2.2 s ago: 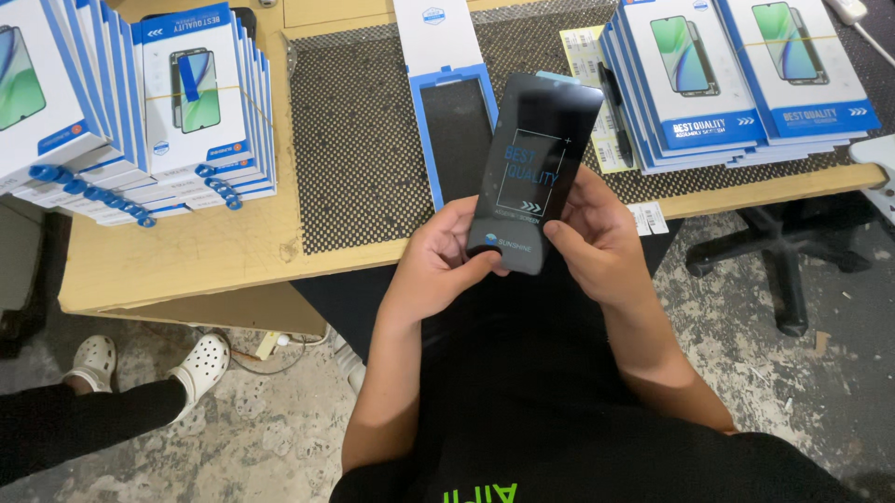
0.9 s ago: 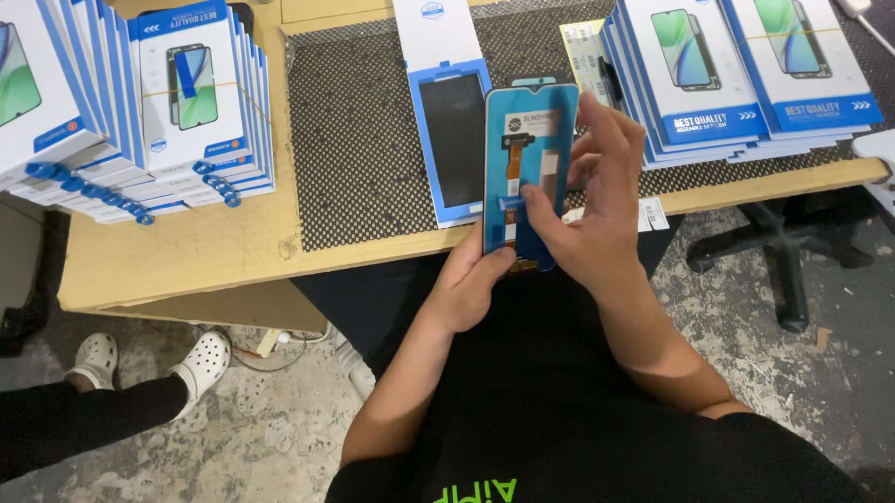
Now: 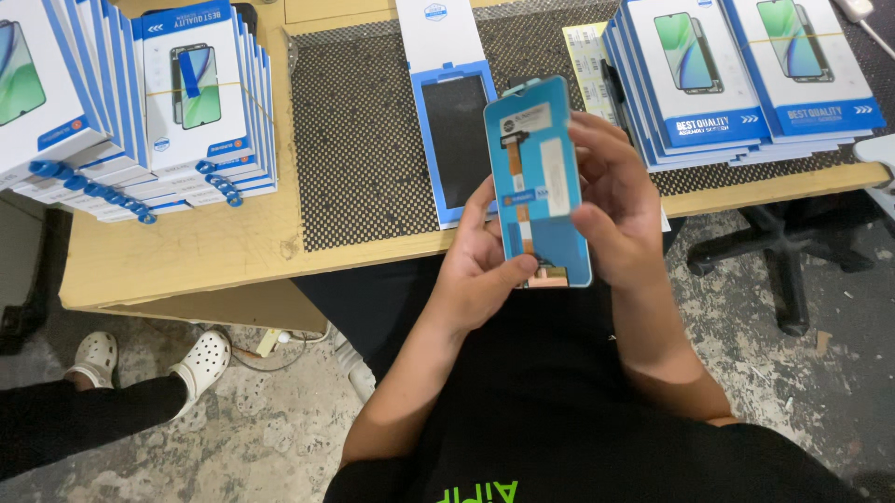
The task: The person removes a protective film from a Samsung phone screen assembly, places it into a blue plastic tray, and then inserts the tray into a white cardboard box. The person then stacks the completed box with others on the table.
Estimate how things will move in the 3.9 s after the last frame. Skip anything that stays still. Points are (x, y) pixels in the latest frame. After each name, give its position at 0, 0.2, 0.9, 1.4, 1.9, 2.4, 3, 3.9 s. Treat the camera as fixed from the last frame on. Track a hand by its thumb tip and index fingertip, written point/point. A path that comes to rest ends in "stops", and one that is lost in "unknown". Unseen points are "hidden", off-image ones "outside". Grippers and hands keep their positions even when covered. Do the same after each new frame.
phone screen assembly: (537, 184) (518, 180) (510, 177) (524, 184) (535, 191) (556, 229) (519, 222) (469, 197)
blue protective film: (537, 187) (518, 183) (512, 184) (524, 188) (535, 194) (556, 232) (519, 226) (469, 201)
left hand: (535, 266)/(506, 175) (514, 240)/(519, 185) (513, 235)/(525, 204) (534, 254)/(536, 190) (546, 273)/(536, 189) (559, 310)/(553, 198) (517, 287)/(516, 179) (459, 231)/(480, 166)
right hand: (579, 219)/(580, 131) (525, 309)/(531, 167) (514, 283)/(513, 168) (552, 263)/(531, 209) (560, 231)/(538, 215) (573, 184)/(551, 163) (544, 207)/(531, 155) (497, 239)/(494, 244)

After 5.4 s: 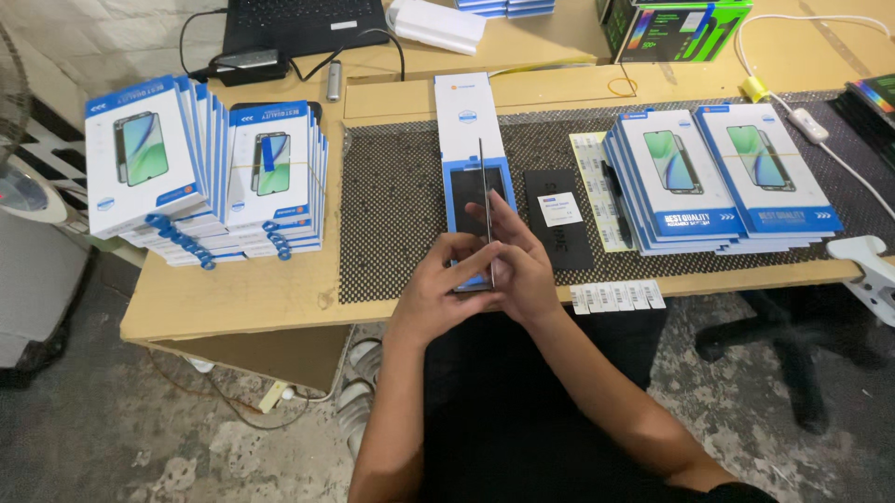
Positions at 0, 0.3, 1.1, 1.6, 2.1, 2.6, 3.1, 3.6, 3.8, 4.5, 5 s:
phone screen assembly: (487, 217) (496, 223) (496, 244) (505, 251) (506, 266) (505, 272) (500, 272) (498, 269) (498, 266) (505, 252) (488, 219)
left hand: (505, 295)/(500, 246) (509, 300)/(512, 276) (525, 318)/(523, 315) (524, 277)/(526, 274) (523, 248)/(526, 238) (521, 252)/(510, 221) (512, 247)/(510, 233) (512, 265)/(509, 257) (513, 276)/(512, 268) (516, 343)/(528, 337) (470, 293)/(470, 264)
right hand: (494, 252)/(491, 195) (495, 257)/(488, 193) (498, 280)/(489, 204) (508, 267)/(503, 214) (500, 282)/(502, 225) (497, 282)/(502, 219) (499, 286)/(498, 224) (501, 277)/(498, 215) (498, 278)/(501, 211) (496, 264)/(509, 208) (503, 249)/(548, 190)

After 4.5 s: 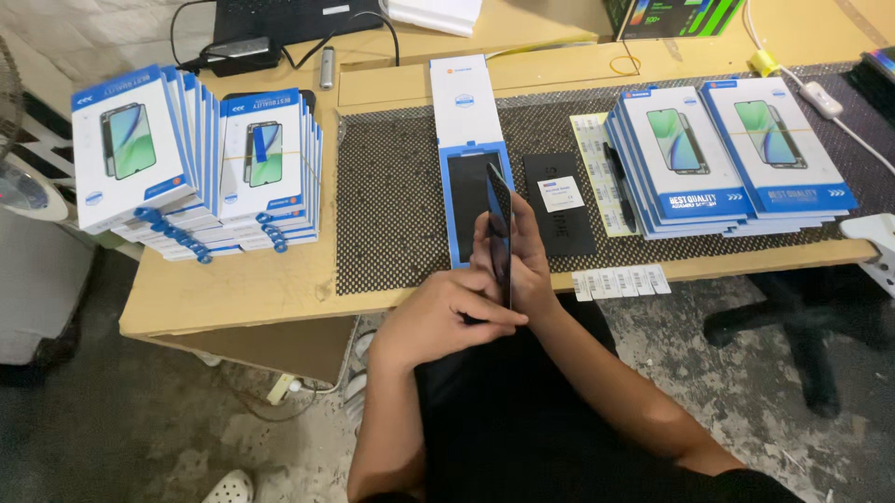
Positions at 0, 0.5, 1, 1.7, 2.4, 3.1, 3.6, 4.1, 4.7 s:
phone screen assembly: (501, 238) (483, 204) (490, 199) (482, 200) (471, 208) (469, 210) (473, 210) (500, 204) (489, 209)
left hand: (513, 330)/(524, 324) (466, 280)/(464, 251) (454, 259)/(445, 224) (462, 267)/(454, 224) (465, 274)/(459, 249) (465, 275)/(459, 250) (466, 276)/(460, 250) (498, 269)/(487, 240) (493, 278)/(483, 247)
right hand: (493, 251)/(505, 193) (500, 235)/(545, 173) (509, 242)/(533, 188) (501, 238)/(527, 183) (490, 245)/(511, 188) (488, 246)/(509, 190) (504, 227)/(521, 165) (547, 139)/(532, 124) (527, 132)/(511, 137)

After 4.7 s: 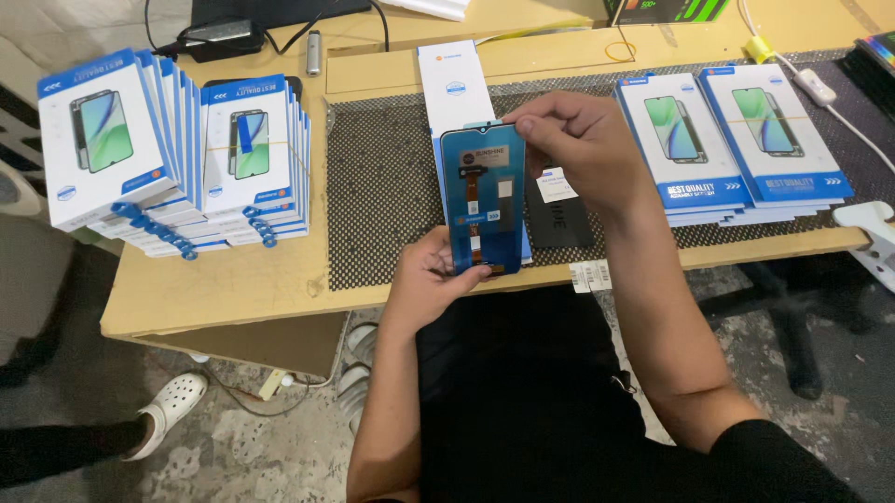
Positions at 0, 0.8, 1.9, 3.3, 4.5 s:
phone screen assembly: (482, 200) (484, 198) (476, 201) (449, 199) (464, 202)
blue protective film: (482, 203) (484, 201) (476, 205) (458, 245) (465, 254)
left hand: (487, 270)/(477, 238) (480, 259)/(454, 189) (483, 263)/(455, 194) (454, 263)/(430, 200) (479, 270)/(445, 200)
right hand: (522, 119)/(505, 124) (521, 126)/(512, 123) (506, 163)/(491, 144) (675, 273)/(672, 297) (447, 206)/(470, 198)

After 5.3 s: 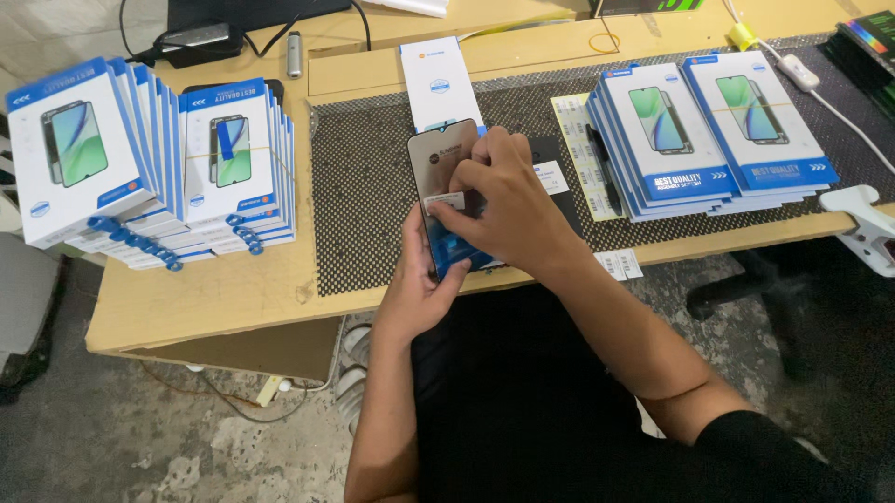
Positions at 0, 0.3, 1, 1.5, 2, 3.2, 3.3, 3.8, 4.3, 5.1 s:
phone screen assembly: (452, 198) (458, 199) (457, 203) (451, 211) (459, 209) (455, 212) (452, 213) (458, 220) stops
blue protective film: (456, 251) (469, 249) (468, 252) (462, 255) (467, 253) (465, 256) (463, 258) (466, 266) stops
white barcode sticker: (445, 203) (442, 204) (444, 206) (441, 213) (447, 211) (444, 213) (441, 215) (446, 221) stops
black pen: (603, 170) (603, 170) (603, 170) (603, 170) (569, 144) (635, 233) (647, 255) (569, 234) (543, 232) (539, 233)
left hand: (469, 267)/(432, 199) (464, 272)/(431, 207) (468, 268)/(426, 199) (460, 276)/(426, 206) (462, 271)/(432, 202) (469, 273)/(433, 208) (464, 274)/(422, 208) (468, 286)/(435, 212) stops
right hand: (436, 204)/(464, 202) (447, 206)/(506, 175) (514, 188)/(569, 83) (547, 232)/(564, 183) (589, 189)/(578, 175) (596, 258)/(649, 150) (600, 250)/(628, 222) (485, 240)/(494, 226) (457, 235)/(470, 233) (456, 237)/(471, 237)

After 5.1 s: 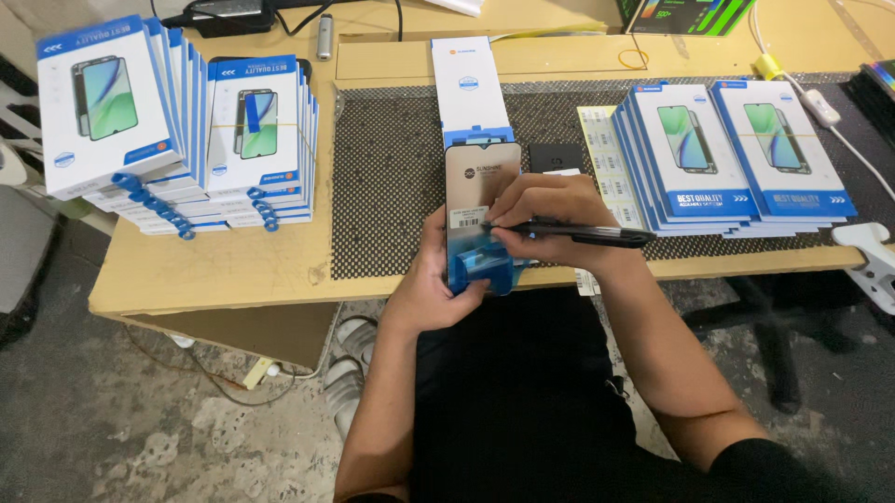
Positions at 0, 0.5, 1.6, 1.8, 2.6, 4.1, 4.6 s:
phone screen assembly: (482, 217) (482, 217) (479, 217) (479, 217) (461, 218) (462, 216) (474, 223)
white barcode sticker: (468, 218) (468, 218) (467, 218) (466, 217) (450, 219) (452, 216) (456, 212)
black pen: (571, 232) (573, 231) (574, 233) (592, 217) (632, 227) (639, 146) (639, 146)
left hand: (483, 284)/(462, 207) (480, 283)/(458, 206) (485, 284)/(460, 208) (483, 285)/(459, 208) (469, 285)/(441, 211) (482, 293)/(444, 207) (481, 346)/(448, 203)
right hand: (485, 229)/(500, 230) (486, 223)/(503, 227) (493, 222)/(506, 228) (503, 220)/(515, 225) (594, 246)/(631, 155) (569, 216)/(595, 176) (542, 279)/(530, 273)

